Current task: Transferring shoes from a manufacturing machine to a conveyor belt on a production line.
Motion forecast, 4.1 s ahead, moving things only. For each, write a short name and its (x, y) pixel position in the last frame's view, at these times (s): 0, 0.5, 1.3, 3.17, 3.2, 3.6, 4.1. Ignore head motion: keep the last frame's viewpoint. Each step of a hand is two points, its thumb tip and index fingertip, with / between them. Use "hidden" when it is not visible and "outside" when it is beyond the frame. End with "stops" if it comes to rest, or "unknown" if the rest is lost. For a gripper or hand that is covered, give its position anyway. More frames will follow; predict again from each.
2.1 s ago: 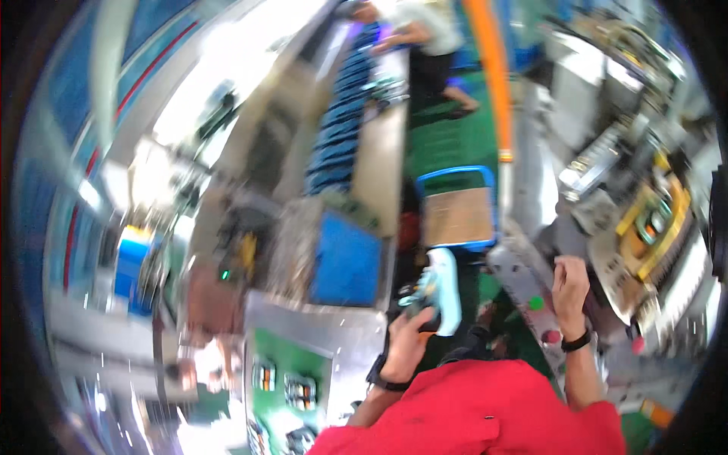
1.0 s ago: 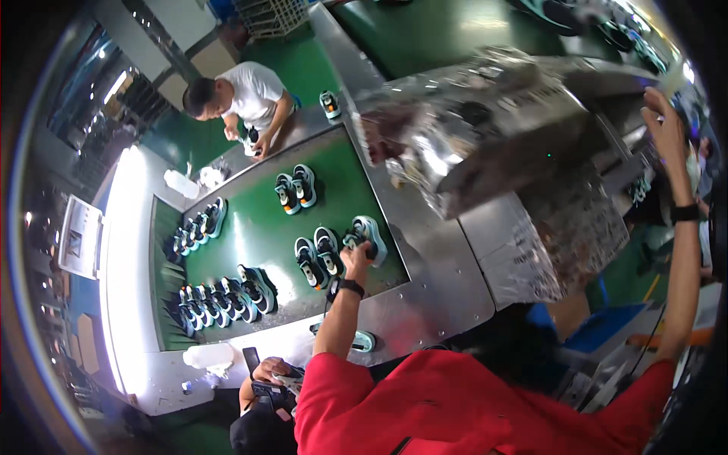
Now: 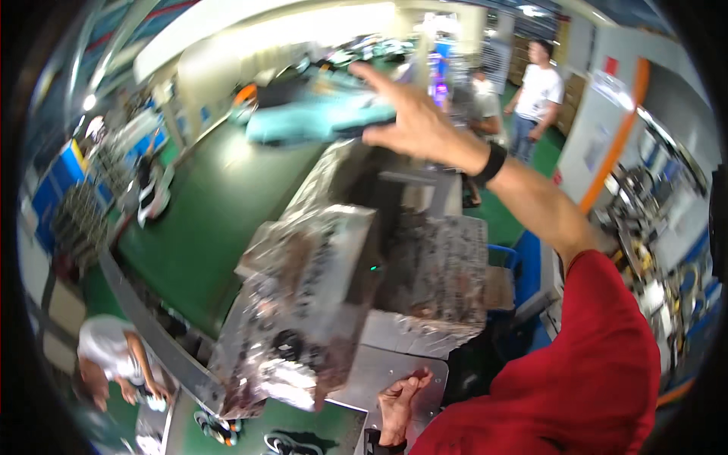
black and white sneaker with mint sole: hidden hidden (675, 333) (638, 357) (640, 361) outside outside
black and white sneaker with mint sole: (318, 111) (616, 336) (662, 391) (655, 325) (655, 325) hidden hidden
left hand: (410, 381)/(421, 379) (589, 339)/(593, 326) (645, 341)/(640, 332) (576, 401)/(566, 393) (573, 403)/(563, 395) (473, 449)/(467, 446) (351, 453)/(351, 453)
right hand: (370, 134)/(355, 69) (605, 309)/(623, 279) (658, 400)/(662, 398) (575, 369)/(576, 365) (578, 368)/(581, 362) (565, 326)/(563, 322) (479, 224)/(478, 211)

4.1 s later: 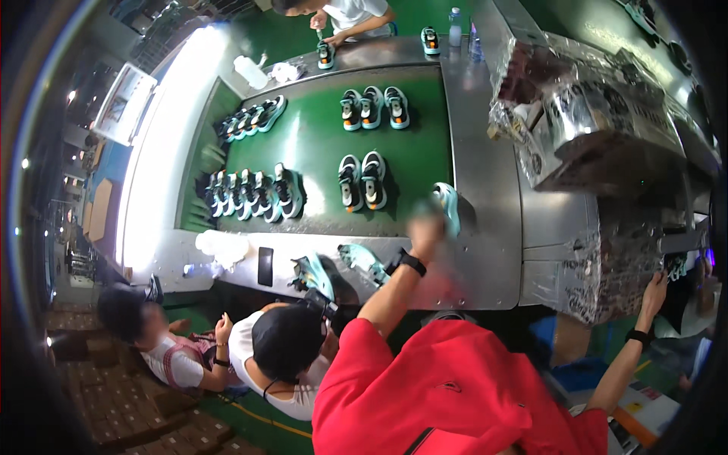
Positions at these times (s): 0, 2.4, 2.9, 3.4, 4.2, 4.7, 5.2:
black and white sneaker with mint sole: (444, 210) (429, 113) stops
left hand: (441, 216)/(438, 217) (602, 292)/(608, 262) (600, 291)/(607, 262) (602, 297)/(608, 265) (603, 311)/(614, 278) (609, 313)/(621, 286) (612, 313)/(616, 288)

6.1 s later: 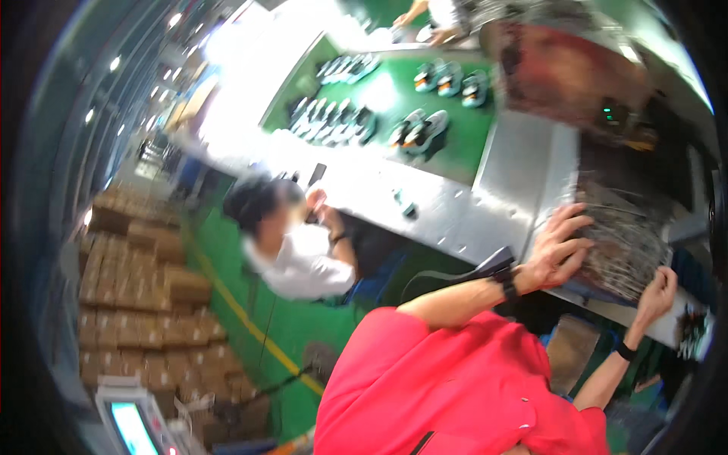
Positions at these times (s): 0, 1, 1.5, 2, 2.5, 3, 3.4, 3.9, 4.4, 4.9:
left hand: (578, 253)/(588, 244) (534, 194)/(531, 167) (568, 284)/(580, 252) (566, 279)/(578, 254) (448, 291)/(447, 285) (429, 365)/(433, 363) (425, 369)/(431, 366) (416, 364)/(420, 358) (380, 264)/(380, 258) outside

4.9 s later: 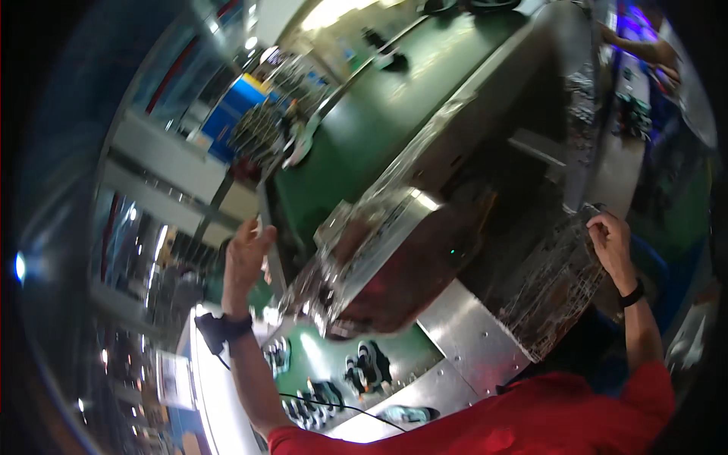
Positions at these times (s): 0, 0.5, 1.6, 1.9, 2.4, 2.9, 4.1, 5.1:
black and white sneaker with mint sole: (300, 141) (286, 134) (561, 263) (542, 261) (547, 247) (641, 347) hidden hidden
left hand: (277, 229)/(261, 220) (293, 155)/(277, 147) (527, 278)/(514, 240) (543, 286)/(517, 245) (484, 419)/(544, 402) unknown
right hand: (596, 224)/(596, 225) (586, 231)/(587, 231) (577, 297)/(581, 237) (555, 277)/(557, 234) (555, 262)/(560, 218) (634, 381)/(658, 347) unknown

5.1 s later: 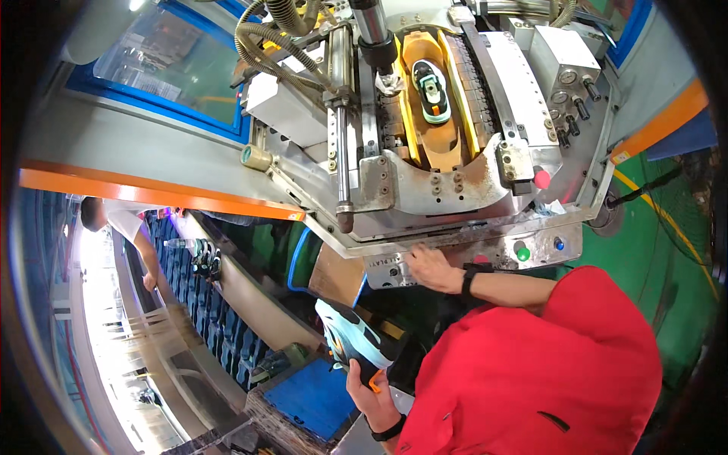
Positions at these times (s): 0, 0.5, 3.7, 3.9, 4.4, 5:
black and white sneaker with mint sole: (354, 342) (365, 347) (425, 447) stops
black and white sneaker with mint sole: hidden hidden outside outside (413, 423) (581, 157)
black and white sneaker with mint sole: hidden hidden hidden hidden (492, 219) (445, 88)
left hand: (350, 364)/(354, 353) (362, 363)/(369, 350) (395, 439)/(394, 439) outside/(322, 437) (368, 337)/(378, 303) (455, 99)/(427, 94)
right hand: (415, 266)/(413, 260) (412, 252)/(408, 244) outside (224, 449)/outside (449, 349)/(421, 273) (583, 172)/(595, 146)

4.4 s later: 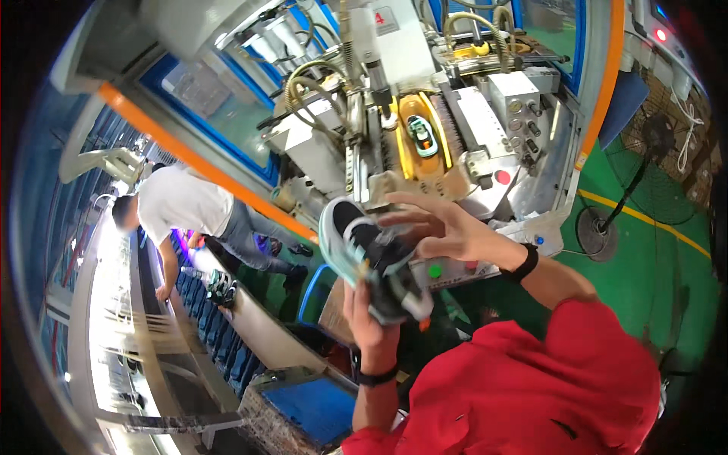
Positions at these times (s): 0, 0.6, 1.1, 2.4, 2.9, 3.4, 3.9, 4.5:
black and white sneaker with mint sole: (373, 259) (511, 124) (425, 120) (404, 160) hidden hidden hidden hidden
black and white sneaker with mint sole: (422, 135) (420, 124) (391, 146) outside outside outside outside hidden
black and white sneaker with mint sole: hidden hidden hidden hidden hidden hidden outside (278, 385)
left hand: (353, 281)/(364, 257) (433, 137)/(411, 137) (402, 194)/(402, 191) (409, 448)/(408, 445) outside outside outside (309, 395)/(291, 371)
right hand: (419, 256)/(391, 202) (529, 146)/(536, 126) (427, 116)/(435, 107) (340, 277)/(334, 273) outside unknown

